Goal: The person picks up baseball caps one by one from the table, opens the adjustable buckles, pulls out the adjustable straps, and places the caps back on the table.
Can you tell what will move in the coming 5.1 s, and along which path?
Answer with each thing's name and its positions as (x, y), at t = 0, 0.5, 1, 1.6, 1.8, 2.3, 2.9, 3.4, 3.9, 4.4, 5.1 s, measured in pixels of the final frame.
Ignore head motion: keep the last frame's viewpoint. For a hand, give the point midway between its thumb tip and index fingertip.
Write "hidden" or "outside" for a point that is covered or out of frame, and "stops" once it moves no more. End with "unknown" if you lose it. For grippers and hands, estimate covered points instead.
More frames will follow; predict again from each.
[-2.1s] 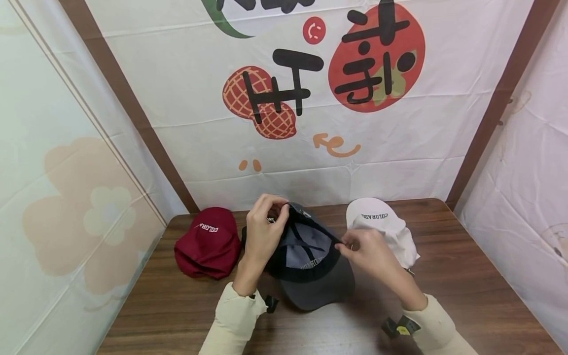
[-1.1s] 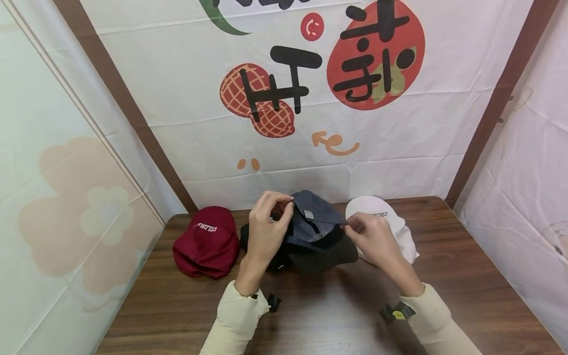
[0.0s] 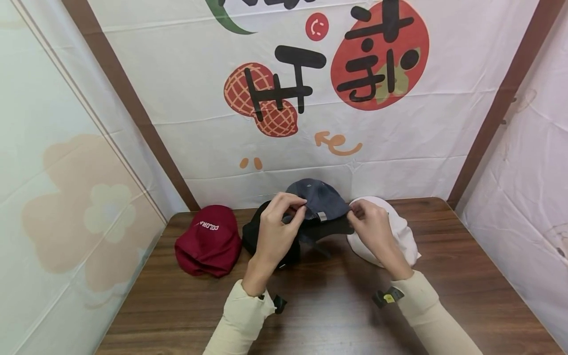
blue-gray baseball cap: (319, 209) (319, 202) (321, 203) (325, 206) (326, 208) (327, 215) (328, 224) (328, 231) stops
left hand: (294, 205) (303, 208) (311, 214) (314, 219) (315, 221) (315, 226) (319, 236) (323, 256) (323, 256) (314, 254) (294, 247)
right hand: (339, 210) (339, 205) (341, 206) (343, 208) (343, 209) (343, 212) (346, 216) (342, 218) (340, 220) (332, 222) (314, 231)

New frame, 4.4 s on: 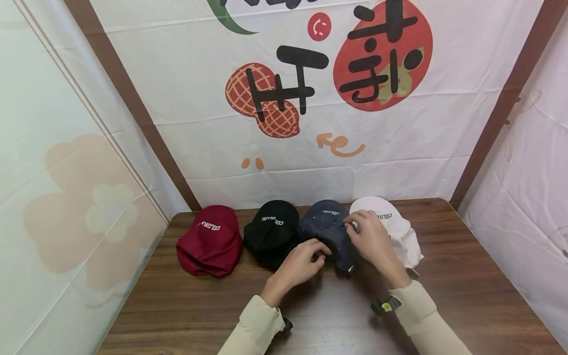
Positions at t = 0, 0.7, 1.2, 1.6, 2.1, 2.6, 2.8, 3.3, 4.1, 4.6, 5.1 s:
black baseball cap: (272, 234) (272, 234) (272, 234) (272, 234) (272, 234) (272, 234) (272, 234) (271, 236) (268, 241) (266, 245) (264, 248)
left hand: (315, 256) (295, 248) (275, 242) (256, 238) (243, 237) (239, 238) (240, 238) (241, 238) (238, 239) (235, 236) (235, 232)
right hand: (334, 224) (315, 233) (302, 239) (290, 242) (280, 242) (273, 245) (269, 245) (265, 249) (268, 243) (266, 241) (268, 235)

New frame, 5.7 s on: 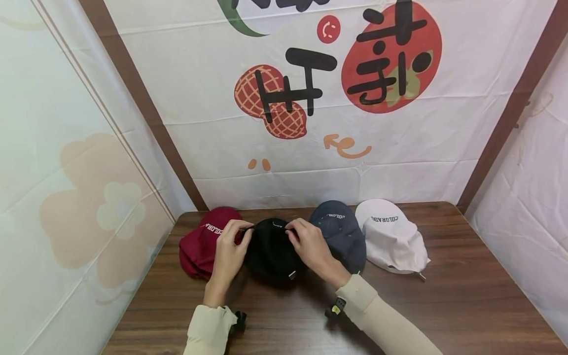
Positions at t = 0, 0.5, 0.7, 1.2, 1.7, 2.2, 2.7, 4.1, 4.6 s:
right hand: (275, 230) (275, 228) (274, 228) (276, 227) (278, 227) (283, 230) (293, 244) (292, 241) (295, 230)

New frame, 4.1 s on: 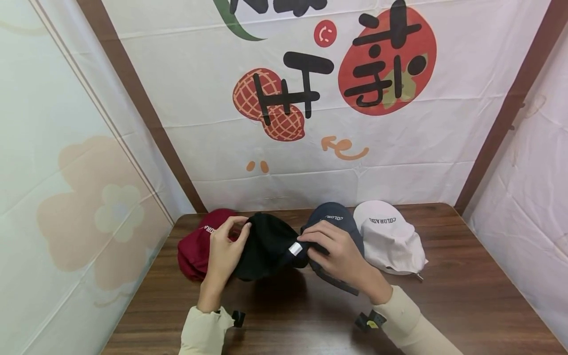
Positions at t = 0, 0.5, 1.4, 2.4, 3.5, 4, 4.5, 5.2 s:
black baseball cap: (269, 247) (277, 256) (292, 269) (303, 272) (313, 270) (312, 275) (311, 280) (312, 286)
left hand: (239, 222) (247, 227) (260, 234) (269, 239) (281, 231) (291, 225) (304, 228) (307, 229)
right hand: (290, 241) (293, 231) (299, 227) (312, 226) (320, 224) (317, 226) (313, 227) (310, 229)

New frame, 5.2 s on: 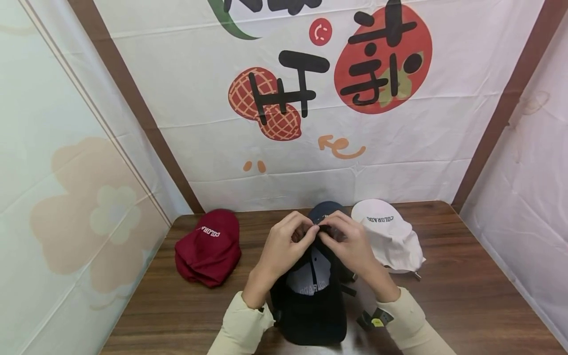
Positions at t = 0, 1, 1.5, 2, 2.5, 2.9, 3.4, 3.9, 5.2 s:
left hand: (304, 229) (301, 226) (300, 227) (299, 226) (299, 226) (299, 226) (293, 221) (292, 218) (302, 228)

